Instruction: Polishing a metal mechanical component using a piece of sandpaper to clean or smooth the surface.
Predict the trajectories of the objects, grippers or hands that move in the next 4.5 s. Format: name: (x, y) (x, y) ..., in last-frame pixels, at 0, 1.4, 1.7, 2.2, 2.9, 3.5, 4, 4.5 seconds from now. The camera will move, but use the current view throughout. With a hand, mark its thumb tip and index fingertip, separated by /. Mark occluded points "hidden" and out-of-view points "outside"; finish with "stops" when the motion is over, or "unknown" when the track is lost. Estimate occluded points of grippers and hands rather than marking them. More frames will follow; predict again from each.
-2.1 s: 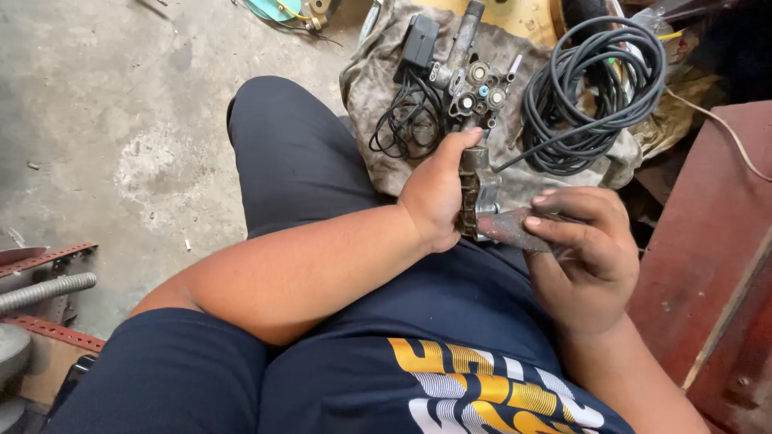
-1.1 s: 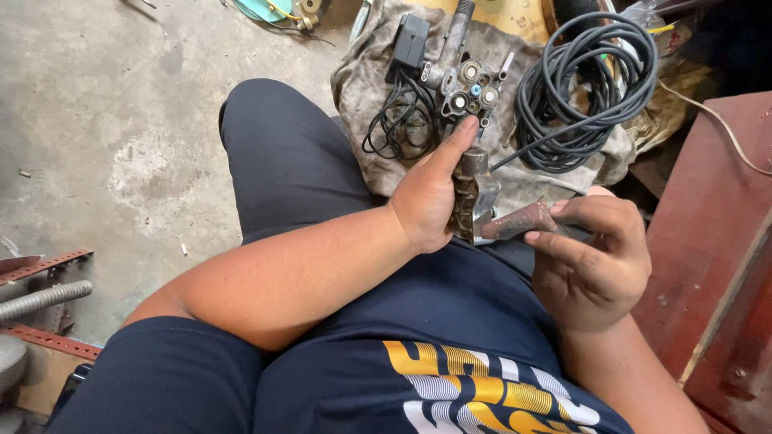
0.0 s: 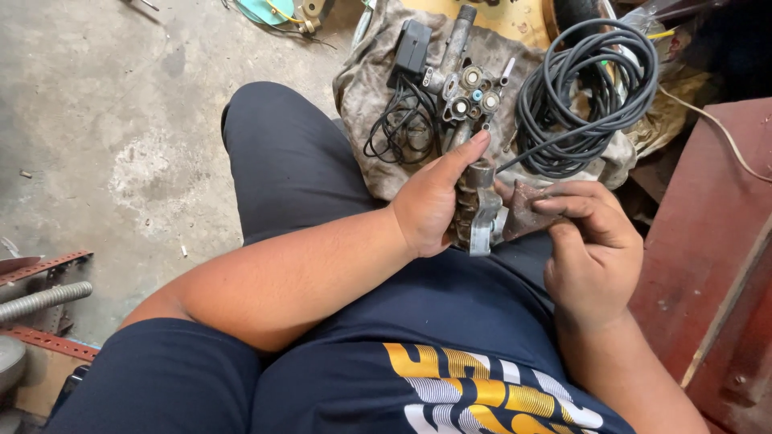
folded reddish-brown sandpaper: (526, 212) (492, 227) (481, 233) (491, 239) (502, 252) (493, 258) (499, 247) (500, 254)
left hand: (487, 135)/(518, 169) (488, 134)/(509, 176) (483, 133)/(496, 182) (489, 139)/(499, 151) (492, 135)/(491, 157) (496, 130)/(490, 158) (496, 129)/(482, 159) (502, 127)/(491, 156)
right hand: (557, 211)/(540, 209) (500, 252)/(488, 243) (496, 251)/(482, 239) (497, 237)/(521, 209) (510, 231)/(524, 204) (491, 232)/(503, 233) (520, 219)/(530, 210) (518, 222)/(530, 212)

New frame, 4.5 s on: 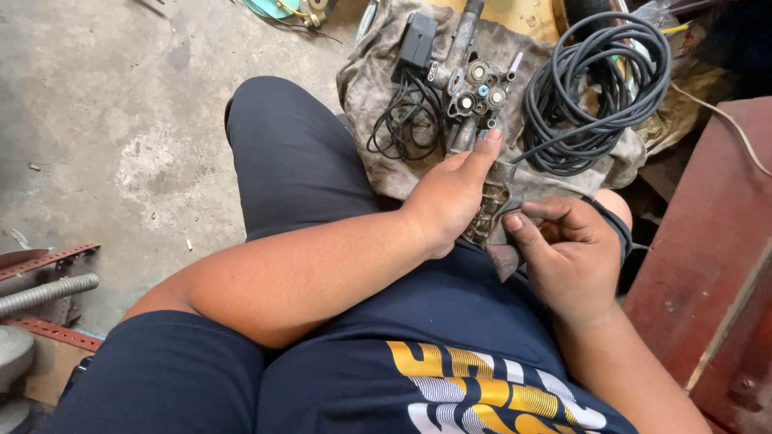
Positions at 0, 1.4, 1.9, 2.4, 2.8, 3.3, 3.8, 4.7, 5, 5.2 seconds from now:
cast metal pump housing: (493, 205) (495, 198) (498, 194) (499, 201) (500, 197) (511, 200) (517, 198) (508, 208) (498, 201) (500, 207)
folded reddish-brown sandpaper: (504, 251) (492, 258) (489, 252) (486, 261) (482, 259) (481, 251) (561, 211) (540, 210) (532, 211) (530, 195)
left hand: (507, 121)/(496, 151) (497, 125)/(490, 156) (502, 125)/(496, 157) (508, 131)/(500, 161) (507, 126)/(503, 154) (509, 132)/(515, 151) (519, 157)/(508, 173) (514, 190)/(493, 187) (503, 182)/(483, 180) (516, 199)/(495, 188)
right hand: (523, 218)/(536, 209) (498, 220)/(515, 182) (505, 211)/(518, 186) (501, 225)/(523, 187) (499, 224)/(520, 178) (511, 222)/(532, 183) (549, 198)/(542, 209) (523, 202)/(507, 196) (519, 195)/(506, 197) (522, 189)/(494, 182)

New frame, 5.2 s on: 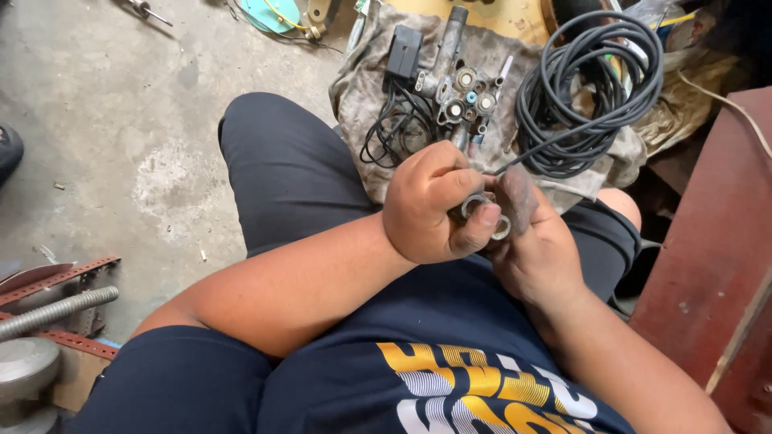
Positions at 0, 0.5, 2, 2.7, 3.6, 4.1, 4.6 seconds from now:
cast metal pump housing: (485, 212) (468, 187) (515, 231) (516, 201) (503, 237) (495, 206) (470, 203)
folded reddish-brown sandpaper: (517, 199) (506, 181) (579, 226) (620, 234) (605, 268) (602, 257) (619, 265)
left hand: (495, 206)/(477, 194) (484, 201)/(472, 159) (502, 235)/(534, 207) (525, 259)/(529, 241) (468, 252)/(469, 258) (501, 250)/(498, 179) (458, 188)/(482, 152)
right hand: (509, 193)/(482, 187) (496, 168)/(490, 197) (541, 230)/(535, 203) (596, 244)/(581, 234) (570, 260)/(562, 252) (574, 261)/(562, 252) (599, 283)/(570, 260)

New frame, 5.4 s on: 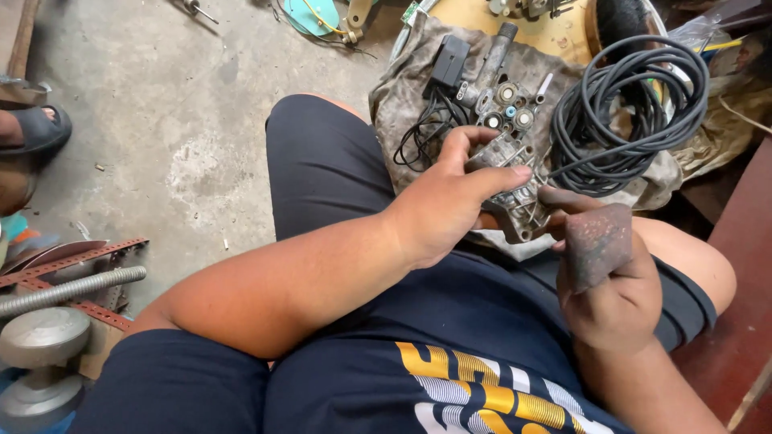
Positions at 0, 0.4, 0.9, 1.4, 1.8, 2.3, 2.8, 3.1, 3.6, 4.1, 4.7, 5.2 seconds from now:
cast metal pump housing: (513, 190) (533, 207) (531, 197) (522, 180) (520, 180) (519, 192) (518, 225) (524, 238) (534, 236) (540, 225) (542, 232) (534, 232)
folded reddish-brown sandpaper: (597, 245) (631, 221) (631, 229) (616, 270) (524, 275) (601, 275) (613, 259) (555, 292) (527, 293) (522, 274) (524, 284) (522, 287)
left hand: (525, 170)/(504, 139) (538, 238)/(544, 128) (533, 210)/(530, 112) (501, 165)/(512, 123) (502, 165)/(504, 144) (497, 188)/(517, 134) (524, 143)/(564, 163) (538, 170)/(553, 191) (543, 173)/(544, 207) (539, 174)/(544, 191) (556, 185)/(545, 199) (553, 183)/(540, 202)
right hand: (579, 234)/(563, 228) (622, 204)/(599, 233) (624, 221)/(612, 201) (586, 261)/(592, 235) (526, 276)/(502, 250) (577, 275)/(567, 243) (586, 261)/(590, 249) (547, 286)/(560, 283) (549, 267)/(575, 275) (542, 256)/(548, 201) (532, 259)/(551, 207) (528, 265)/(550, 215)

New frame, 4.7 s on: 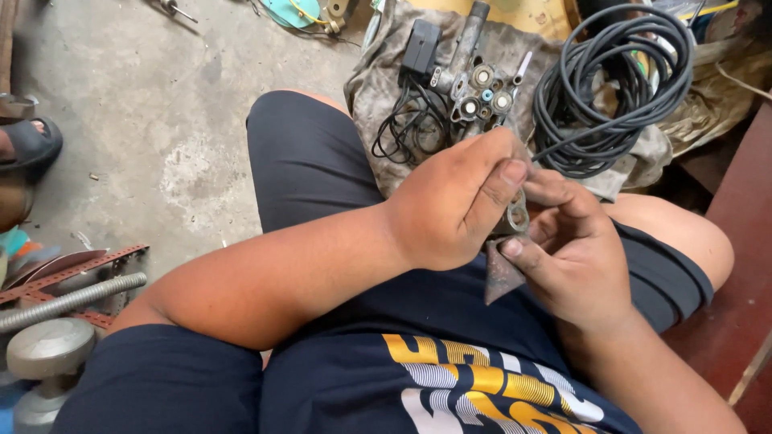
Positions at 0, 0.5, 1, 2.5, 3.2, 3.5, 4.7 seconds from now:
cast metal pump housing: (514, 217) (507, 217) (515, 202) (524, 188) (535, 204) (521, 195) (526, 194)
folded reddish-brown sandpaper: (502, 271) (502, 274) (492, 257) (515, 254) (563, 239) (528, 255) (547, 244)
left hand: (517, 168)/(513, 183) (514, 166)/(508, 186) (516, 155)/(498, 177) (488, 118)/(521, 144) (505, 151)/(537, 160) (482, 134)/(515, 147) (486, 137)/(518, 158)
right hand: (509, 244)/(526, 190) (507, 250)/(527, 198) (501, 230)/(527, 187) (525, 218)/(531, 189) (536, 215)/(538, 211) (504, 233)/(531, 196) (542, 215)/(555, 193)

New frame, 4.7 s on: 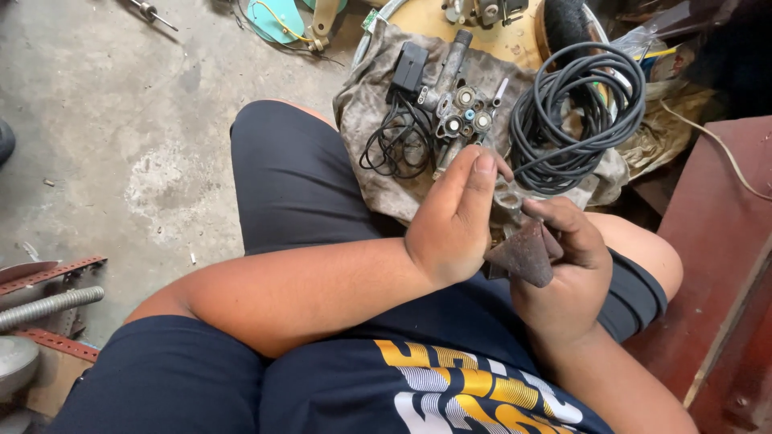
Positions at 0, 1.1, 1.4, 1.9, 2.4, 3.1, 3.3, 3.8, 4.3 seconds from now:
cast metal pump housing: (508, 205) (517, 234) (518, 243) (514, 219) (503, 215) (502, 216) (498, 211) stops
folded reddish-brown sandpaper: (526, 252) (509, 260) (487, 260) (563, 204) (543, 226) (542, 224) (537, 222) stops
left hand: (474, 150)/(501, 171) (531, 189)/(512, 209) (530, 202)/(503, 218) (532, 206)/(523, 154) (525, 254)/(494, 180) (513, 250)/(495, 190) (514, 248)/(489, 182) (514, 249)/(487, 189) (516, 254)/(478, 203)
right hand: (521, 225)/(533, 205) (515, 260)/(539, 213) (492, 271)/(529, 230) (572, 208)/(557, 178) (540, 229)/(548, 195) (546, 219)/(535, 206) (543, 219)/(538, 212) (532, 210)/(531, 211) (530, 221)/(526, 207)

